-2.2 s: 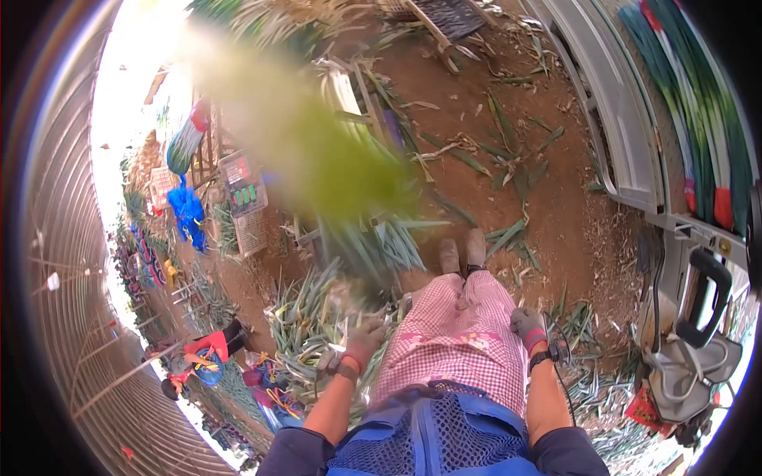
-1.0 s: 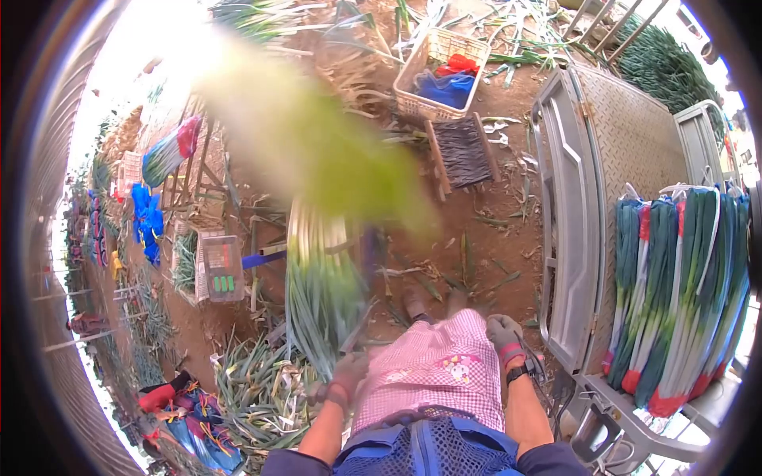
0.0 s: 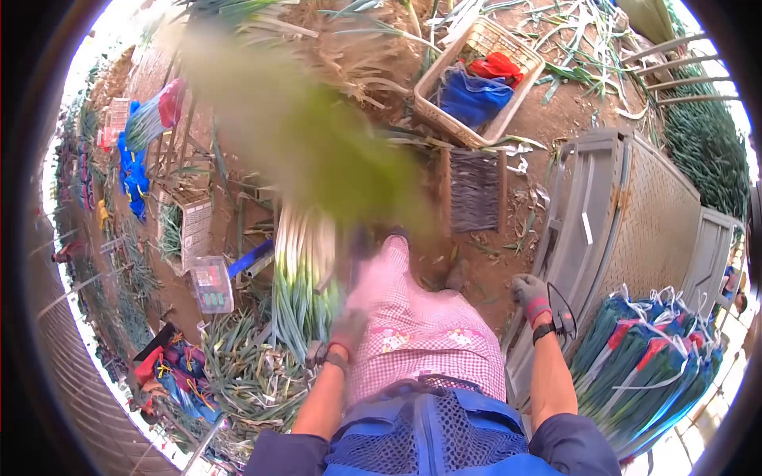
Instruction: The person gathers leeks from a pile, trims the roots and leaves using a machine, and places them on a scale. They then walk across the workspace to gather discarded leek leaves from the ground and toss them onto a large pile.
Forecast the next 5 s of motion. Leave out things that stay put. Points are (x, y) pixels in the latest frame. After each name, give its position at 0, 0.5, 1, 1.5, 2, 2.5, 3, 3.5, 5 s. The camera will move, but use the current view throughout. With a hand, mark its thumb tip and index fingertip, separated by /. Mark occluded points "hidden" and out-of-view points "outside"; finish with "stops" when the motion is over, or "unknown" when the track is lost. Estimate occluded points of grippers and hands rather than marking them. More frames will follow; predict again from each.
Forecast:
beige plastic basket with red and blue bags: (479, 83) (479, 83) (479, 83) (471, 86) (523, 82) (504, 83) stops
bunch of discarded leek leaves: hidden (414, 133) (414, 133) (414, 133) (414, 133) (414, 133) (414, 133) (394, 137) (395, 114)
left hand: (362, 314)/(359, 310) (347, 260)/(346, 261) (367, 225)/(365, 230) (379, 212)/(375, 215) (383, 205)/(380, 210) (378, 203)/(378, 210) (373, 215)/(372, 221) (362, 222)/(359, 221) (356, 211)/(360, 215)
right hand: (514, 280)/(512, 278) (468, 204)/(471, 206) (441, 122)/(446, 121) (451, 121)/(456, 119) (562, 105)/(565, 108) (467, 143)/(470, 144) (436, 143)/(442, 139) (407, 140)/(409, 136) (413, 108)/(409, 105)

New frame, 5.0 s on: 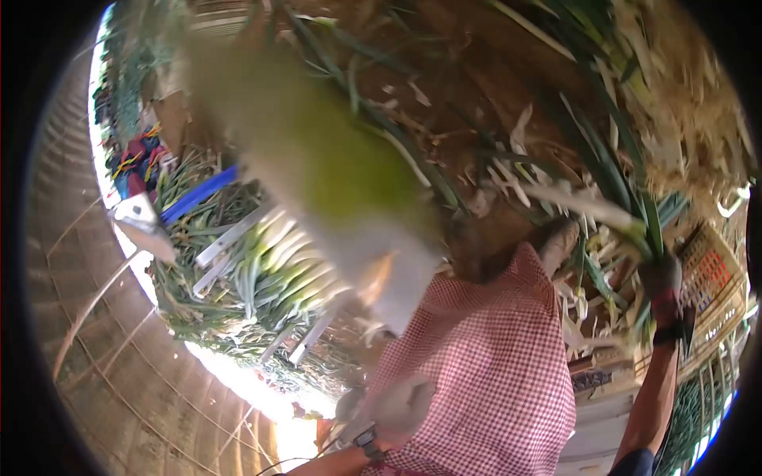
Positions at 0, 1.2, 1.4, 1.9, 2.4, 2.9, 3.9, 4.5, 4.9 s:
bunch of discarded leek leaves: (621, 196) outside outside (266, 439) (238, 425) (189, 397) hidden hidden hidden
left hand: (430, 387)/(431, 385) (358, 466)/(357, 459) (353, 461)/(354, 459) (333, 450)/(338, 448) (364, 456)/(368, 454) (318, 437)/(321, 434) (317, 432)/(321, 428) (317, 430)/(320, 427) (310, 425)/(314, 422)
right hand: (648, 257)/(650, 239) outside outside outside/(271, 470) (244, 441)/(233, 421) (190, 412)/(185, 405) (256, 395)/(256, 392) (243, 389)/(244, 392) (241, 381)/(244, 386)

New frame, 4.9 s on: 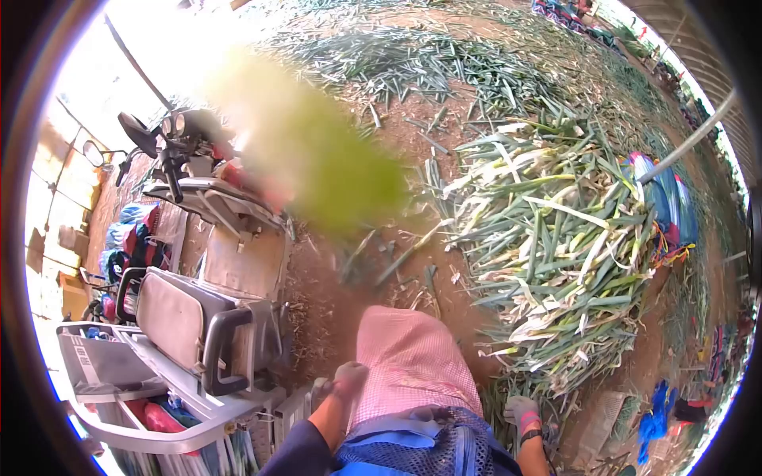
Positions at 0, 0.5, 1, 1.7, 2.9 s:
left hand: (366, 368)/(364, 367) (338, 335)/(341, 338) (333, 338)/(336, 340) (347, 272)/(349, 274) (300, 129)/(303, 129)
right hand: (517, 397)/(510, 401) (479, 374)/(477, 374) (477, 276)/(476, 276) (476, 207)/(475, 209) (395, 80)/(394, 82)

